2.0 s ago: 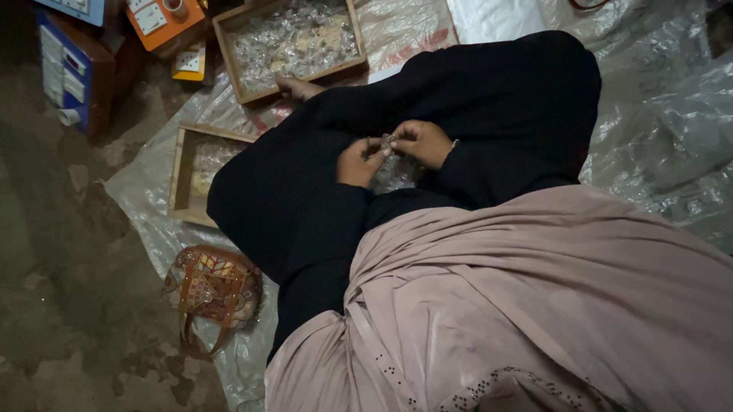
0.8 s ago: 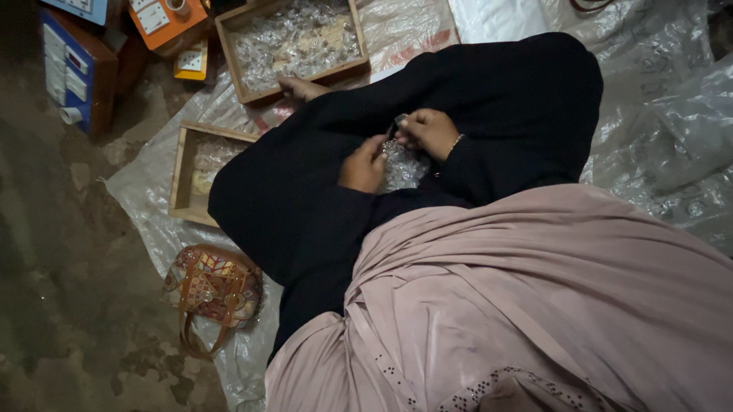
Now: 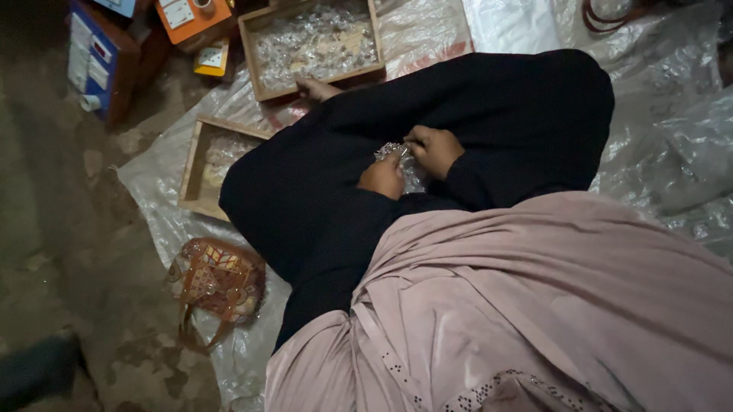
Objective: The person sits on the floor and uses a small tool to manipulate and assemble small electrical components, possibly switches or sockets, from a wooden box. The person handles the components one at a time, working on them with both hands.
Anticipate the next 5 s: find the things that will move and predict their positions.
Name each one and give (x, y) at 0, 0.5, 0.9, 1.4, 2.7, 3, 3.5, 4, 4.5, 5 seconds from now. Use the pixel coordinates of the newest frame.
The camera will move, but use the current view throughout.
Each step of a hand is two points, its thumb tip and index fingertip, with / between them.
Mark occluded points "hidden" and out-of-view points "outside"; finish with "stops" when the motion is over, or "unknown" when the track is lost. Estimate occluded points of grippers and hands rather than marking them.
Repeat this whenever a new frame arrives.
small thin metal tool: (402, 157) (407, 139) (365, 137) (399, 149) (387, 145) (387, 146) (385, 147) (386, 148) (387, 148) (378, 143)
clear plastic bag with small metal parts: (409, 172) (412, 173) (393, 180) (401, 179) (406, 171) (405, 172) (402, 173) stops
left hand: (397, 168)/(399, 155) (401, 156)/(392, 144) (366, 148)/(366, 150) (402, 160)/(390, 159) (393, 159)/(392, 152) (398, 158)/(394, 149) (394, 154)/(386, 158) (395, 159)/(394, 157) (396, 161)/(393, 158) (386, 157)/(386, 157)
right hand: (410, 144)/(408, 138) (404, 146)/(406, 125) (406, 185)/(405, 182) (405, 164)/(402, 157) (408, 147)/(406, 141) (406, 152)/(405, 148) (403, 154)/(400, 151) (404, 152)/(403, 153) (402, 156)/(400, 154) (409, 153)/(404, 148)

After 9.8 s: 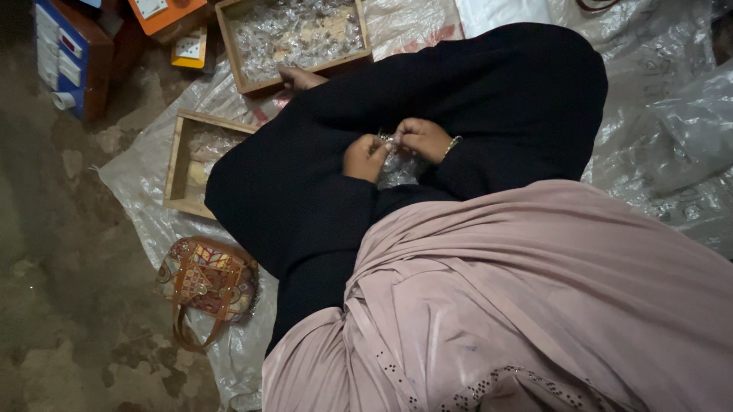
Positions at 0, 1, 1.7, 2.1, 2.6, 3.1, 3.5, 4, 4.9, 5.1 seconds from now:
small thin metal tool: (377, 140) (374, 144) hidden hidden (392, 133) (369, 126) (390, 131) (389, 133) (385, 137) (383, 140)
left hand: (388, 146)/(386, 147) (383, 149)/(381, 145) (386, 149)/(387, 143) (390, 147)/(392, 142) (390, 140)/(390, 138) (378, 133)/(377, 134) (399, 139)/(389, 140) (410, 157)/(410, 156) (392, 146)/(387, 143) (392, 146)/(386, 142)
right hand: (401, 140)/(398, 141) (399, 140)/(398, 137) (397, 132)/(396, 128) (395, 140)/(392, 133) (393, 136)/(391, 124) (399, 162)/(395, 156) (399, 147)/(396, 140) (404, 144)/(397, 134) (399, 138)/(399, 135) (400, 137)/(394, 133)

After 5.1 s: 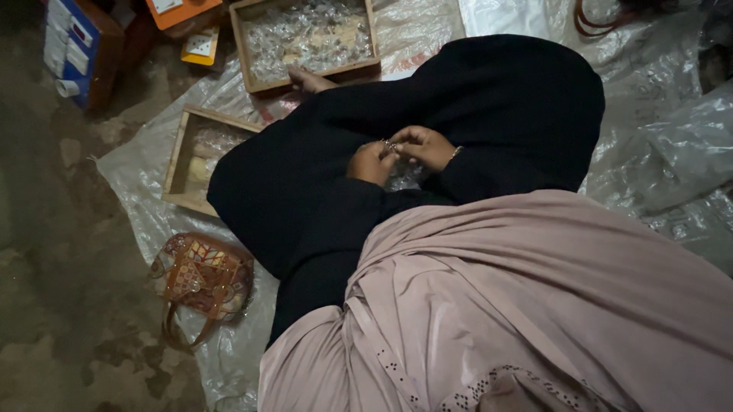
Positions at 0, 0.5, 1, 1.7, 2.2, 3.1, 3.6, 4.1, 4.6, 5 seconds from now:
small thin metal tool: (386, 149) (384, 150) (386, 144) (372, 140) (371, 140) (379, 141) (384, 150) (386, 149) stops
left hand: (395, 155)/(389, 151) (394, 155)/(390, 150) (393, 152)/(390, 148) (378, 154)/(383, 145) (382, 150)/(380, 155) (388, 148)/(391, 150) (390, 154)/(393, 150) stops
right hand: (402, 147)/(396, 143) (398, 152)/(398, 151) (398, 152)/(395, 146) (406, 143)/(401, 135) (409, 157)/(412, 151) (397, 152)/(400, 150) (407, 139)/(402, 138) (408, 132)/(407, 133) (397, 152)/(394, 147) (398, 144)/(397, 146)

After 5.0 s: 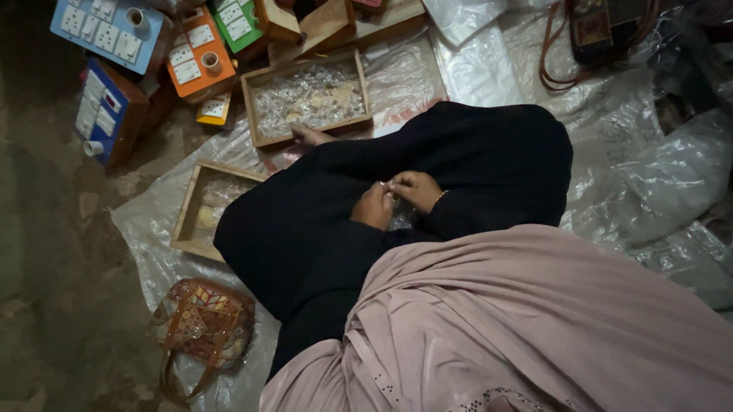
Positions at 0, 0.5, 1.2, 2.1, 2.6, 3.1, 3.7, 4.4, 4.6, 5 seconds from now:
small thin metal tool: (384, 189) (384, 188) (385, 187) (366, 178) (369, 178) (367, 177) (377, 189) (379, 197) stops
right hand: (391, 186)/(390, 188) (390, 194)/(393, 193) (398, 202)/(398, 195) (396, 186)/(393, 183) (395, 184)/(393, 181) (394, 182)/(394, 181) (389, 193)/(388, 193) (388, 200)/(389, 199) (390, 200)/(389, 197) (391, 194)/(391, 191)

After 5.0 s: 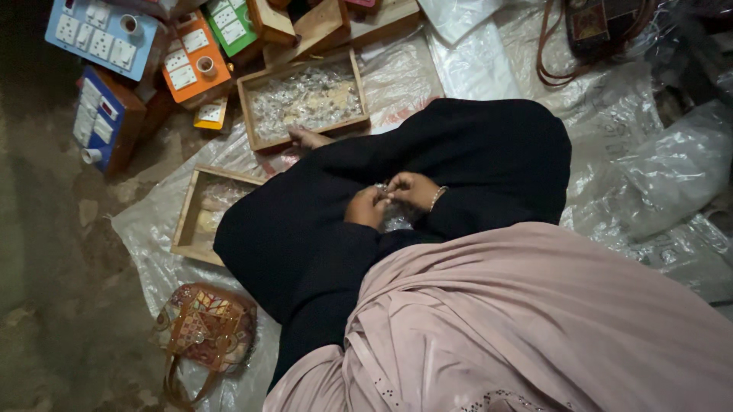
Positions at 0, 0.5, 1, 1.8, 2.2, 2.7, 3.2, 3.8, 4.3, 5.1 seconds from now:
small thin metal tool: (380, 195) (363, 185) (362, 184) (371, 185) (372, 186) (374, 186) (374, 185) (374, 185) (373, 186) (379, 194)
left hand: (388, 201)/(383, 196) (374, 196)/(377, 191) (374, 188)/(374, 186) (384, 192)/(379, 190) (385, 192)/(385, 188) (387, 193)/(384, 189) (382, 193)/(378, 191) (379, 194)/(375, 192) (382, 194)/(382, 190) (386, 199)/(382, 197)
right hand: (389, 195)/(389, 192) (396, 224)/(387, 216) (394, 208)/(388, 201) (390, 189)/(390, 189) (394, 184)/(391, 187) (390, 189)/(388, 185) (389, 193)/(385, 189) (395, 192)/(393, 192) (395, 192)/(386, 179) (395, 179)/(400, 182)

